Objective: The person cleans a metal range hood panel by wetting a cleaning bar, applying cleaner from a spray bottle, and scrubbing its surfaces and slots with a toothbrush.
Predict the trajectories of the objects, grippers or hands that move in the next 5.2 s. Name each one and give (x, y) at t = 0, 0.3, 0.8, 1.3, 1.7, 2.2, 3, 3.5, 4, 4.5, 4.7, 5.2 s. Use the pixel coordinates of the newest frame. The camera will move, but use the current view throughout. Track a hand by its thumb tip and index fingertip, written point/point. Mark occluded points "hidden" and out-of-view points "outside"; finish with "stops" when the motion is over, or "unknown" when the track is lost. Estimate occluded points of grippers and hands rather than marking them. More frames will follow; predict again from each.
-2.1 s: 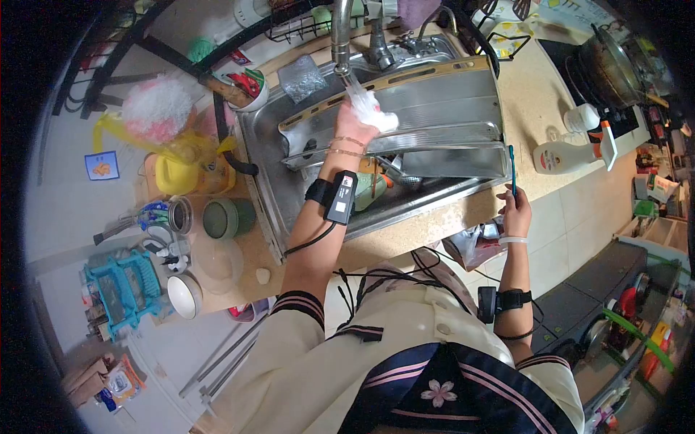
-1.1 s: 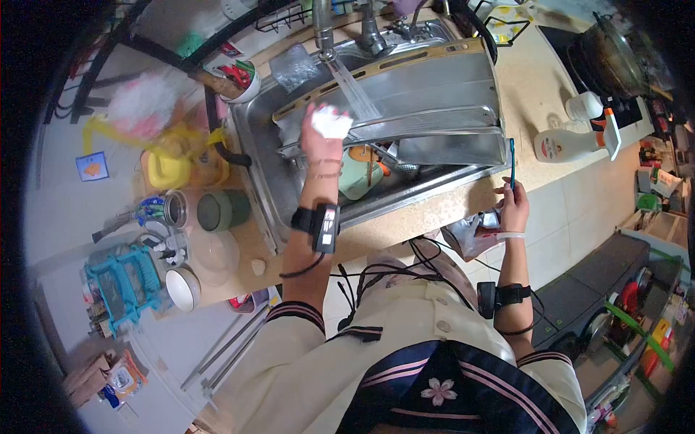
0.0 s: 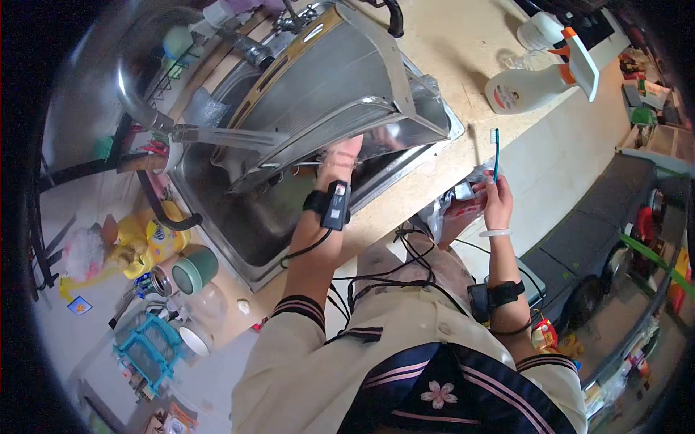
teal toothbrush: (496, 158) (485, 150) (477, 154) (484, 161) (487, 161) (490, 156) (505, 147) (282, 54) (265, 37) (253, 26) (316, 32) (330, 93)
crumpled white wipe: (315, 162) (334, 162) (240, 154) (251, 128) (248, 122) (280, 181) (285, 195) (287, 202) hidden hidden hidden (228, 310)
left hand: (330, 106)/(339, 99) (322, 150)/(332, 149) (218, 142)/(230, 135) (230, 120)/(243, 113) (230, 107)/(241, 103) (262, 167)/(273, 166) (395, 112)/(402, 120) (287, 202)/(293, 205) (248, 229)/(256, 233) (234, 289)/(238, 291) (219, 304)/(220, 304) (227, 281)/(218, 275)
right hand: (490, 177)/(485, 173) (480, 170)/(474, 164) (469, 174)/(462, 167) (475, 184)/(467, 175) (477, 182)/(470, 175) (482, 176)/(475, 171) (496, 170)/(489, 164) (313, 65)/(303, 44) (289, 39)/(289, 24) (259, 37)/(268, 19) (326, 59)/(346, 42) (337, 114)/(354, 97)

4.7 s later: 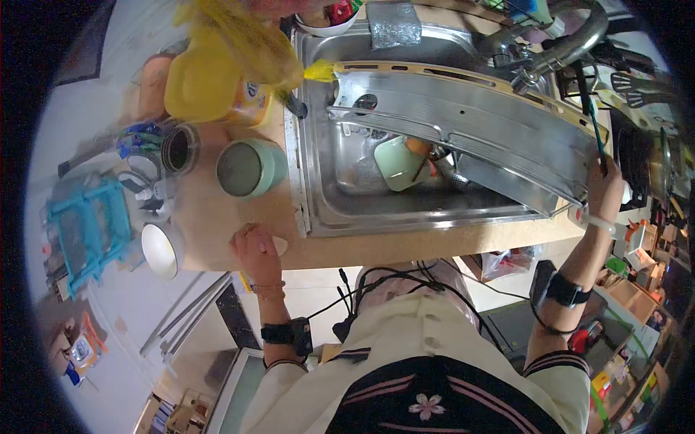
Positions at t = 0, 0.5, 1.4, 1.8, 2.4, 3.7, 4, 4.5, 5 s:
teal toothbrush: (597, 136) (572, 165) (616, 225) (623, 223) (616, 214) (553, 187) (548, 184) (570, 184) (591, 191)
long metal range hood panel: (458, 128) (458, 128) (499, 148) (497, 166) (476, 184) (440, 177) stops
left hand: (264, 230)/(261, 230) (323, 213)/(314, 198) (374, 130)/(381, 133) (350, 172)/(365, 170) (317, 241)/(339, 240) (303, 235)/(320, 234) (307, 230)/(324, 228) (311, 268)/(319, 257) (295, 271)/(275, 253)
right hand: (594, 156)/(597, 154) (570, 181)/(577, 179) (602, 238)/(607, 235) (607, 233)/(608, 233) (599, 222)/(604, 215) (542, 206)/(551, 200) (540, 201)/(549, 197) (569, 202)/(567, 198) (585, 208)/(581, 203)

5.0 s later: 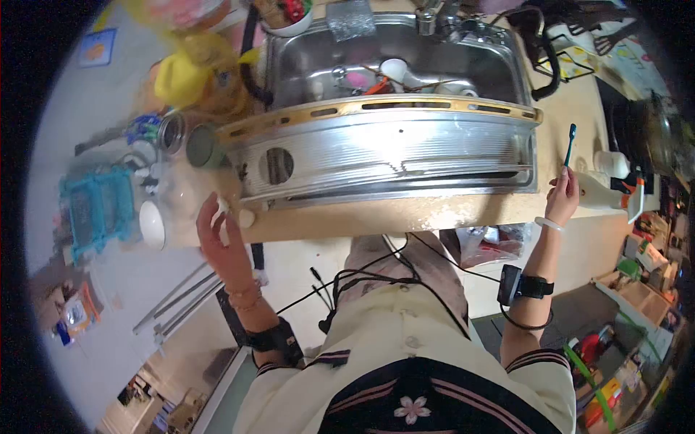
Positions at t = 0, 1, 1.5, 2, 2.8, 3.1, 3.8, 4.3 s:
teal toothbrush: (569, 150) (507, 150) (505, 135) (510, 131) (279, 244) (265, 238) (213, 247) (258, 223)
small white cleaning bar: (247, 218) (247, 218) (247, 218) (247, 218) (242, 209) (235, 215) (195, 225) (198, 216)
left hand: (229, 215)/(212, 195) (264, 192)/(261, 178) (308, 165)/(280, 144) outside (250, 223)/(241, 208) (239, 213)/(239, 203) (178, 216)/(182, 216) (180, 204)/(188, 198)
right hand: (564, 169)/(561, 166) (518, 166)/(520, 159) (521, 146)/(520, 129) (525, 152)/(526, 134) (307, 254)/(301, 242) (290, 256)/(285, 245) (234, 262)/(236, 254) (259, 230)/(252, 233)

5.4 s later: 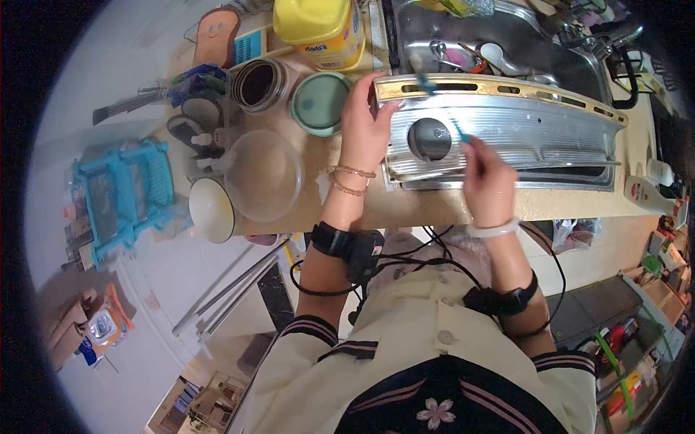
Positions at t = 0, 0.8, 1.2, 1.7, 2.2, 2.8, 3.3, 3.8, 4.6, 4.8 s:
teal toothbrush: (450, 117) (414, 114) (444, 112) (510, 116) (466, 109) (468, 109) (551, 124) (418, 108) (555, 120) (504, 116)
right hand: (464, 146)/(466, 142) (442, 149)/(443, 136) (468, 145)/(470, 139) (519, 151)/(517, 147) (492, 143)/(489, 138) (517, 144)/(514, 139) (554, 152)/(549, 152) (458, 144)/(458, 141) (553, 146)/(550, 139) (539, 147)/(538, 148)

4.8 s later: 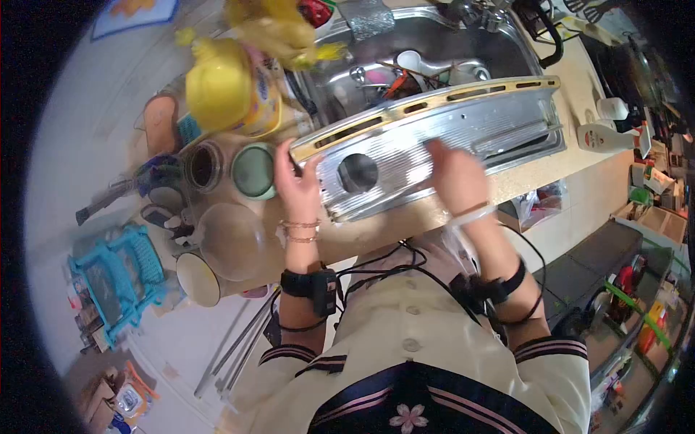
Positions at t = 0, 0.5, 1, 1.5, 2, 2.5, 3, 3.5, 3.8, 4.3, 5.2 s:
teal toothbrush: (415, 128) (512, 99) (466, 112) (521, 97) (479, 108) (492, 107) (510, 106) (462, 115) (483, 105) (503, 101) (518, 93)
long metal range hood panel: (445, 138) (462, 133) (463, 133) (465, 134) (468, 135) (466, 134) (469, 136) (464, 136) (467, 134) (464, 133) (490, 122)
left hand: (319, 156)/(297, 140) (308, 157)/(285, 145) (313, 153)/(283, 141) (315, 157)/(288, 147) (324, 153)/(290, 144) (324, 152)/(289, 142) (326, 150)/(292, 140) (318, 156)/(283, 147) (325, 151)/(291, 141) (325, 151)/(287, 141) (408, 124)/(371, 85)
right hand: (455, 145)/(457, 145) (524, 121)/(517, 118) (499, 130)/(496, 128) (531, 114)/(523, 109) (503, 126)/(494, 123) (511, 124)/(506, 125) (518, 124)/(517, 119) (479, 132)/(481, 132) (501, 120)/(503, 114) (516, 111)/(516, 111) (535, 105)/(536, 110)

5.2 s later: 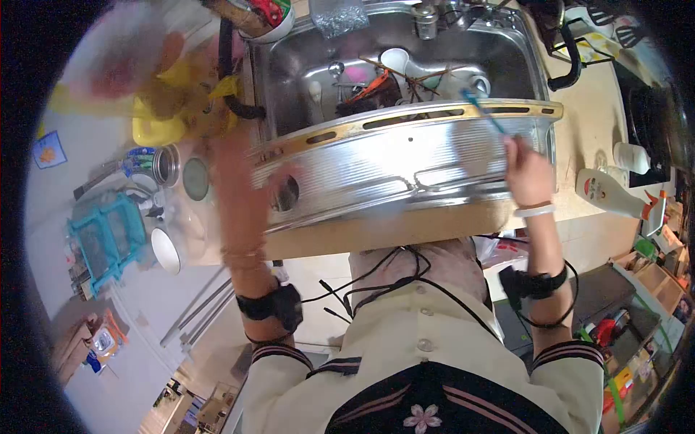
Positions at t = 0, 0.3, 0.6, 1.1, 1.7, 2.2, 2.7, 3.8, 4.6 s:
teal toothbrush: (490, 119) (535, 124) (547, 119) (506, 124) (488, 125) (496, 128) (564, 131) (582, 155) (581, 168)
long metal range hood panel: (406, 163) (417, 159) (424, 158) (425, 155) (424, 159) (424, 159) (429, 157) (441, 153) (560, 204)
left hand: (292, 164)/(251, 126) (421, 131)/(412, 102) (421, 128)/(414, 107) (422, 125)/(416, 102) (421, 130)/(417, 106) (421, 127)/(417, 105) (422, 126)/(417, 103) (424, 123)/(419, 98) (506, 176)/(552, 147)
right hand: (508, 139)/(512, 144) (538, 142)/(534, 146) (541, 133)/(538, 139) (514, 150)/(515, 157) (518, 151)/(514, 155) (509, 149)/(507, 161) (557, 142)/(553, 150) (577, 169)/(578, 173) (630, 187)/(635, 174)

